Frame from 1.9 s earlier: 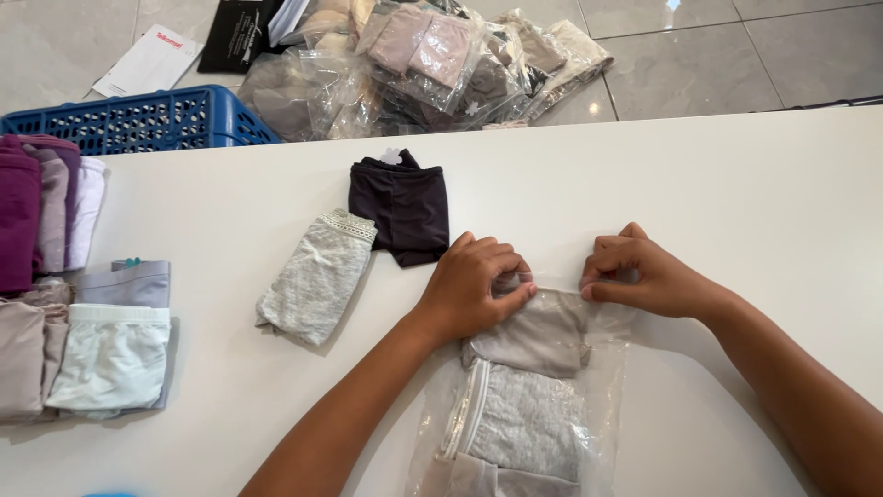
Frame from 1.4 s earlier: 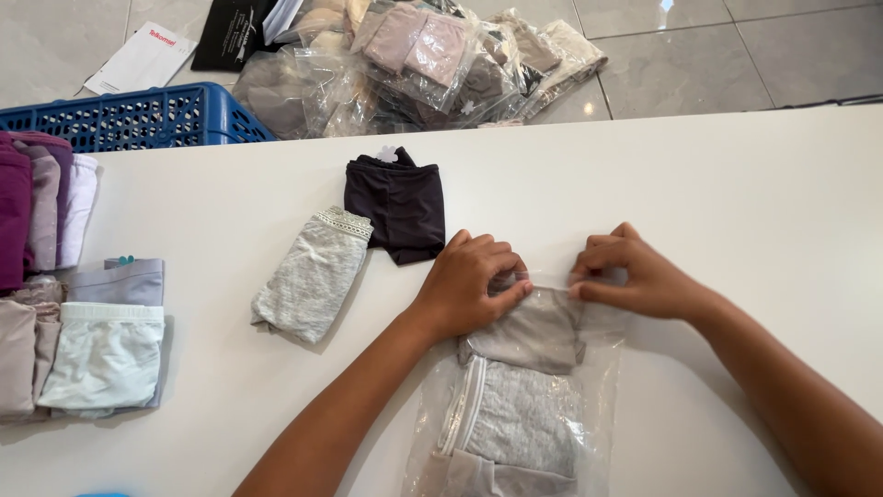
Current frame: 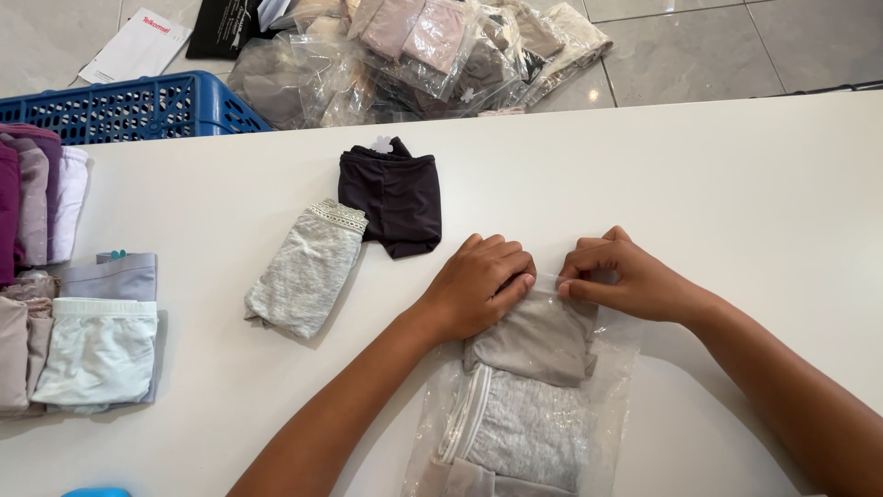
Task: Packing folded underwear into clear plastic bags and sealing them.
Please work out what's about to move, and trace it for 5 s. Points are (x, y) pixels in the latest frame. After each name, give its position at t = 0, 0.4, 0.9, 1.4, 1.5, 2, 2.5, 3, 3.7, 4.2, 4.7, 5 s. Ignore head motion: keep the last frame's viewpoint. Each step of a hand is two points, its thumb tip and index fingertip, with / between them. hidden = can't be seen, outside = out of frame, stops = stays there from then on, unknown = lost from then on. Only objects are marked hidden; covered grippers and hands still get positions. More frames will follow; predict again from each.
left hand: (534, 275)/(522, 286) (537, 287)/(520, 290) (537, 286)/(520, 287) (536, 291)/(520, 289) (535, 291)/(520, 289) (537, 291)/(526, 287) (537, 281)/(524, 290) (532, 286)/(518, 298) (528, 296)/(524, 297) (530, 307)/(526, 301) (530, 305)/(526, 299) (537, 299)/(524, 298)
right hand: (561, 287)/(570, 302) (558, 291)/(568, 307) (551, 302)/(564, 310) (554, 299)/(564, 305) (552, 297)/(562, 306) (550, 299)/(563, 311) (550, 297)/(562, 311) (549, 295)/(557, 307) (548, 305)/(555, 309) (547, 309)/(560, 314) (539, 305)/(558, 310) (539, 301)/(558, 311)

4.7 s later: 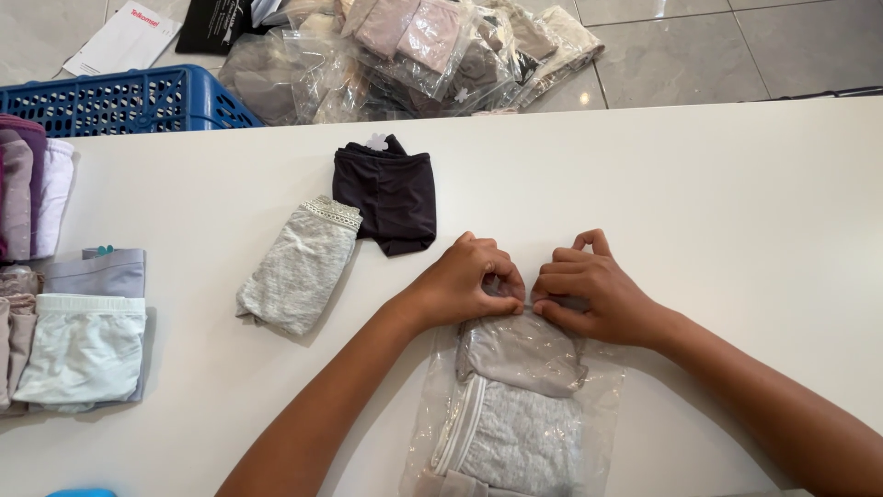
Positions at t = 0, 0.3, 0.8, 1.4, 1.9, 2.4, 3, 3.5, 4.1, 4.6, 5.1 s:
clear plastic bag of folded gray and beige underwear: (512, 425) (513, 426) (579, 305) (582, 305) (566, 299) (571, 293) (560, 296) (563, 300) (563, 297) (558, 309) (561, 317)
left hand: (523, 306)/(519, 300) (530, 300)/(517, 299) (465, 225)/(456, 228) (485, 227)/(457, 228) (494, 237)/(456, 217) (498, 235)/(465, 206) (501, 232)/(465, 204) (495, 232)/(463, 206) (493, 247)/(486, 190) (559, 372)/(580, 260) (549, 381)/(574, 275)
right hand: (532, 306)/(550, 311) (532, 302)/(551, 312) (522, 341)/(503, 264) (508, 346)/(485, 277) (584, 362)/(550, 263) (589, 402)/(556, 315) (580, 365)/(543, 281) (520, 371)/(482, 295) (517, 374)/(479, 307) (587, 381)/(590, 265) (579, 385)/(578, 282)

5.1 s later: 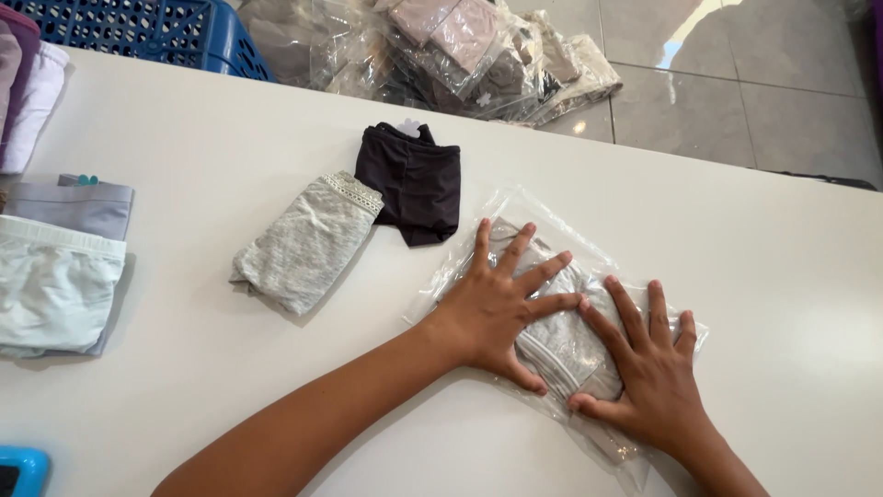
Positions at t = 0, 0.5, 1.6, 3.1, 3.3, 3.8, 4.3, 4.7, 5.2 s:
clear plastic bag of folded gray and beige underwear: (563, 335) (561, 333) (574, 333) (696, 336) (587, 368) (562, 351) (560, 355) stops
left hand: (543, 395)/(584, 296) (546, 384)/(573, 258) (546, 332)/(542, 238) (585, 263)/(574, 258) (523, 420)/(529, 354) (538, 393)/(581, 296) (538, 398)/(579, 296) (487, 283)/(487, 222) (485, 289)/(483, 225)
right hand: (566, 404)/(585, 304) (560, 391)/(579, 284) (563, 334)/(562, 254) (757, 430)/(773, 428) (652, 478)/(653, 400) (556, 408)/(564, 316) (559, 405)/(561, 311) (474, 316)/(485, 229) (487, 283)/(493, 218)

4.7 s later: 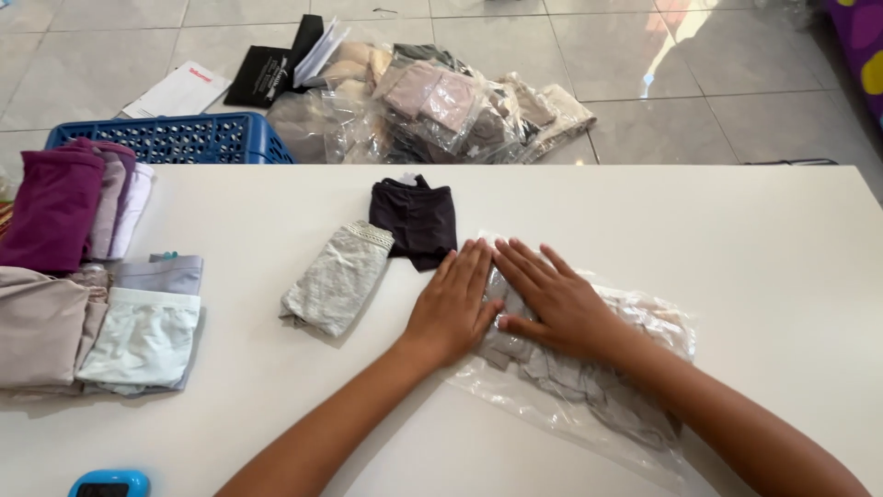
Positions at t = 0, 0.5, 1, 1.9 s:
clear plastic bag of folded gray and beige underwear: (577, 356) (573, 354) (572, 350) (557, 165)
left hand: (502, 299)/(494, 248) (502, 304)/(491, 251) (501, 305)/(491, 251) (435, 256)/(415, 219)
right hand: (494, 327)/(492, 254) (501, 297)/(498, 244) (496, 285)/(492, 252) (607, 91)/(609, 87)

